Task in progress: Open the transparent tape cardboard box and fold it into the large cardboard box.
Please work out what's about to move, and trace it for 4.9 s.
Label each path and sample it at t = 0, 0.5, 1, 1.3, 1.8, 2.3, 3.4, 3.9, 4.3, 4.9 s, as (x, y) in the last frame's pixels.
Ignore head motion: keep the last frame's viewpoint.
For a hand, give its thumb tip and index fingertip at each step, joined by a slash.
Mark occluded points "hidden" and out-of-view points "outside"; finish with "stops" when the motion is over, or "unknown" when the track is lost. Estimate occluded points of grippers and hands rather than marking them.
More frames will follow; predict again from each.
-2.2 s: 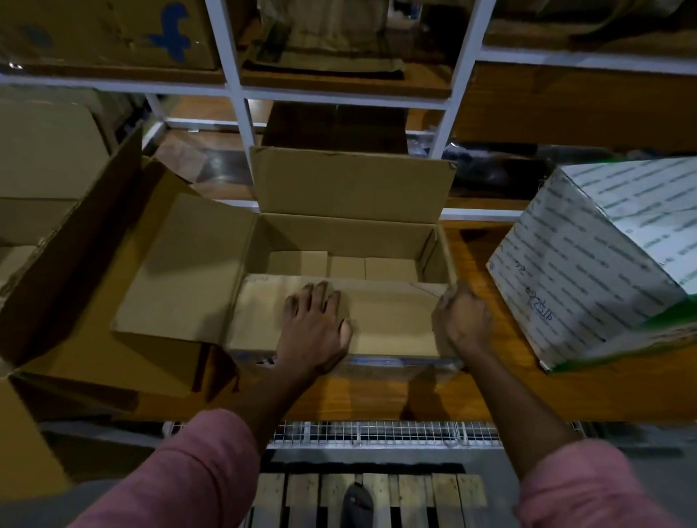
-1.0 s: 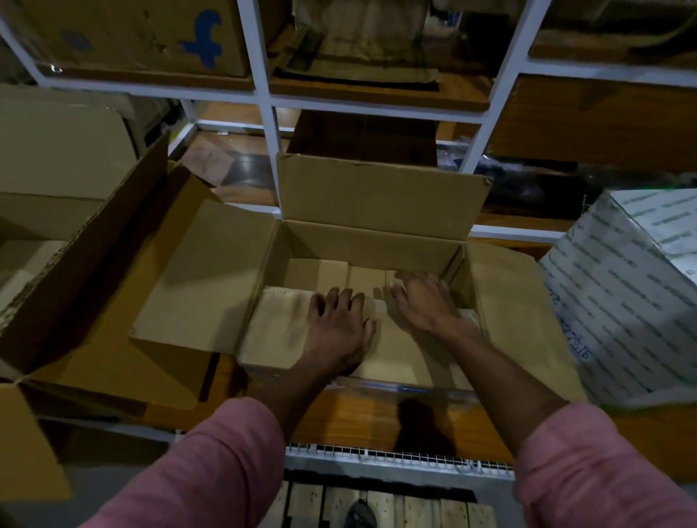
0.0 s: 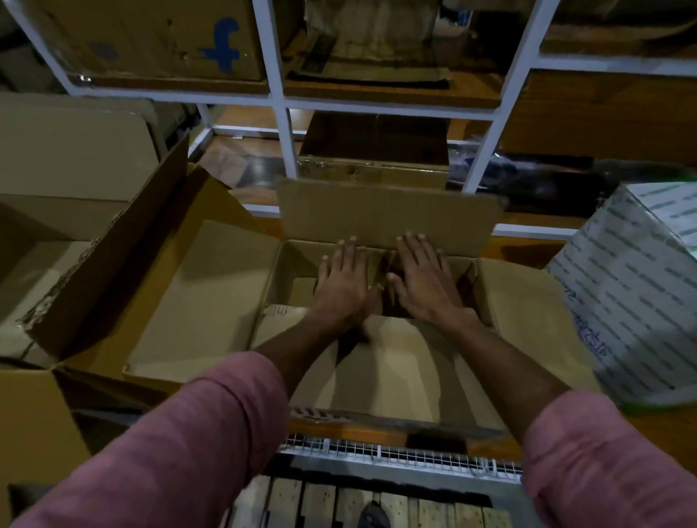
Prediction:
plain brown cardboard box: (376, 321) (383, 315) (393, 308) (397, 310) (384, 318) (356, 358) (349, 383) (367, 358) (372, 344) (308, 384)
left hand: (379, 280)/(361, 245) (391, 274)/(374, 239) (375, 271)/(357, 240) (337, 287)/(312, 271) (336, 280)/(319, 294) (341, 390)/(336, 393) (312, 446)/(289, 384) (318, 440)/(297, 376) (313, 401)/(279, 367) (258, 380)/(91, 243)
right hand: (392, 270)/(402, 236) (411, 262)/(402, 240) (403, 262)/(404, 247) (371, 301)/(378, 314) (375, 288)/(389, 306) (366, 388)/(369, 378) (422, 462)/(462, 425) (432, 455)/(466, 407) (452, 429)/(488, 407) (577, 476)/outside

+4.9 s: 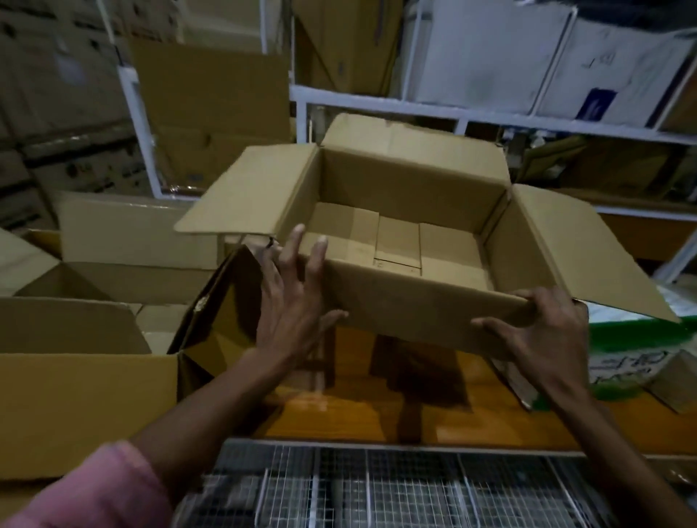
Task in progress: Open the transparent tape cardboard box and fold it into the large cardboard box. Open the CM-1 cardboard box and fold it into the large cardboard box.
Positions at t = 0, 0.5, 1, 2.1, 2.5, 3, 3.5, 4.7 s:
plain brown cardboard box: (403, 248) (281, 187) (116, 192) (123, 267) (117, 285) (118, 304) stops
green and white CM-1 box: (610, 354) (610, 354) hidden hidden hidden hidden hidden (592, 306)
left hand: (345, 314)/(324, 236) (210, 262)/(188, 185) outside outside outside outside/(7, 319) (81, 252)/(69, 200) (505, 313)/(500, 276)
right hand: (475, 322)/(511, 302) (350, 242)/(385, 219) (116, 212)/(164, 186) (86, 263)/(138, 234) (55, 289)/(117, 304) (82, 319)/(112, 333) (72, 250)/(104, 207) (534, 291)/(551, 283)

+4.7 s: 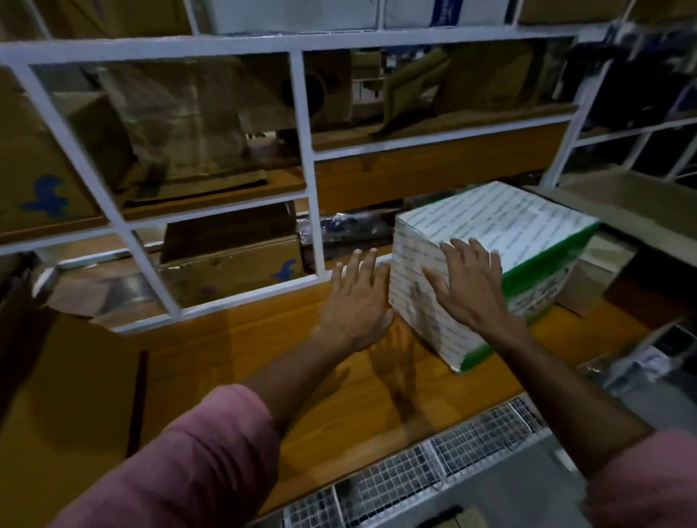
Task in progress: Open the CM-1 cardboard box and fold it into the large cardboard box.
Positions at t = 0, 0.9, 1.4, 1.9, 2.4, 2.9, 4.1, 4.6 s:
green and white CM-1 box: (492, 270) (411, 271) (358, 304) (253, 354) (187, 431) (245, 368) (326, 339) (323, 342)
left hand: (402, 304)/(387, 256) (355, 347)/(345, 303) (340, 327)/(313, 303) (187, 432)/(155, 368) (149, 414)/(137, 383) (198, 365)/(184, 351) (291, 335)/(280, 307) (231, 313)/(217, 317)
right hand: (427, 265)/(445, 245) (360, 358)/(359, 352) (348, 339)/(354, 327) (267, 369)/(279, 349) (229, 379)/(236, 367) (335, 306)/(343, 289) (410, 296)/(409, 283) (323, 320)/(327, 329)

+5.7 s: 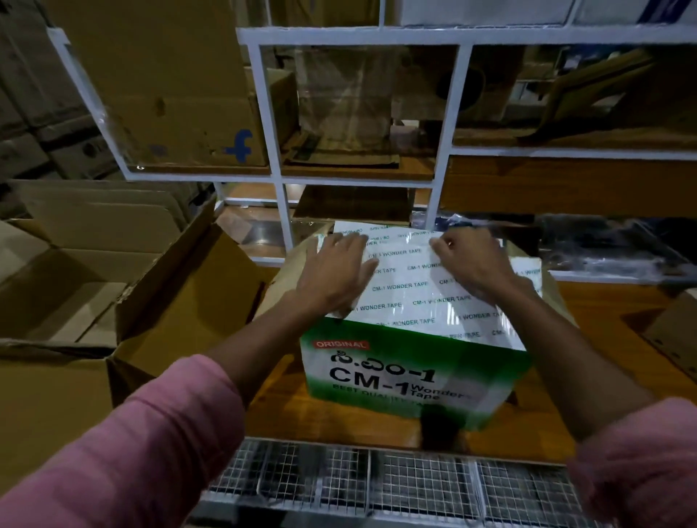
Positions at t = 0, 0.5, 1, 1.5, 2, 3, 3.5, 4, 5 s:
green and white CM-1 box: (412, 324) (396, 334) (378, 346) (353, 363) (383, 349) (395, 326) (383, 321) (365, 327) (386, 308)
left hand: (375, 259)/(365, 241) (374, 312)/(362, 314) (350, 348)/(338, 350) (338, 345)/(324, 361) (370, 340)/(358, 335) (371, 257)/(366, 225) (353, 263)/(353, 264) (328, 339)/(334, 325) (333, 357)/(309, 281)
right hand: (434, 235)/(441, 256) (426, 301)/(426, 302) (414, 360)/(412, 364) (381, 332)/(382, 365) (372, 336)/(373, 281) (419, 248)/(418, 233) (402, 265)/(397, 263) (392, 343)/(391, 342) (440, 369)/(474, 310)

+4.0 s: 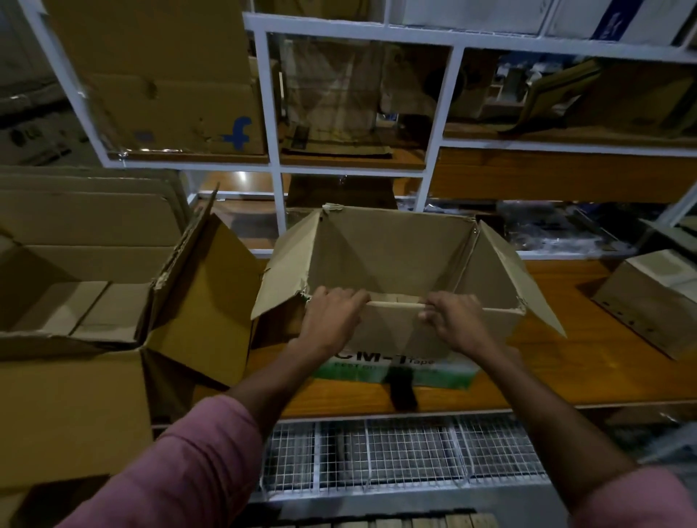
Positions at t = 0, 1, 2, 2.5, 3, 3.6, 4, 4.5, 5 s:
green and white CM-1 box: (397, 299) (406, 286) (350, 143) (18, 63) outside outside (12, 254) (20, 262) (5, 267)
left hand: (365, 313)/(368, 300) (363, 332)/(342, 261) (266, 197)/(257, 70) unknown
right hand: (422, 312)/(420, 312) (459, 333)/(488, 279) (445, 170)/(507, 77) (82, 90)/outside outside outside outside/(30, 237) (6, 285)/(58, 263) outside/(45, 276)

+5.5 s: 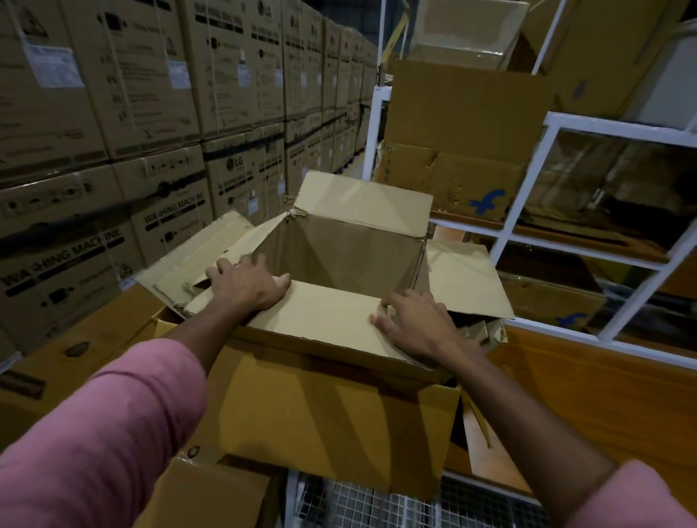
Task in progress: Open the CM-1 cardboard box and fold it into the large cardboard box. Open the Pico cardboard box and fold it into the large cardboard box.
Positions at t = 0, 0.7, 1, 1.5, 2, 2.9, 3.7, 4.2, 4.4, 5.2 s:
small closed cardboard box: hidden hidden hidden outside outside outside outside outside outside (679, 408)
left hand: (291, 275)/(261, 257) (280, 271)/(257, 277) (405, 288)/(392, 259) (638, 375)/(627, 325) outside outside outside outside outside outside
right hand: (371, 313)/(382, 305) (372, 307)/(382, 297) (406, 294)/(414, 274) (670, 371)/(688, 350) outside outside outside outside outside outside

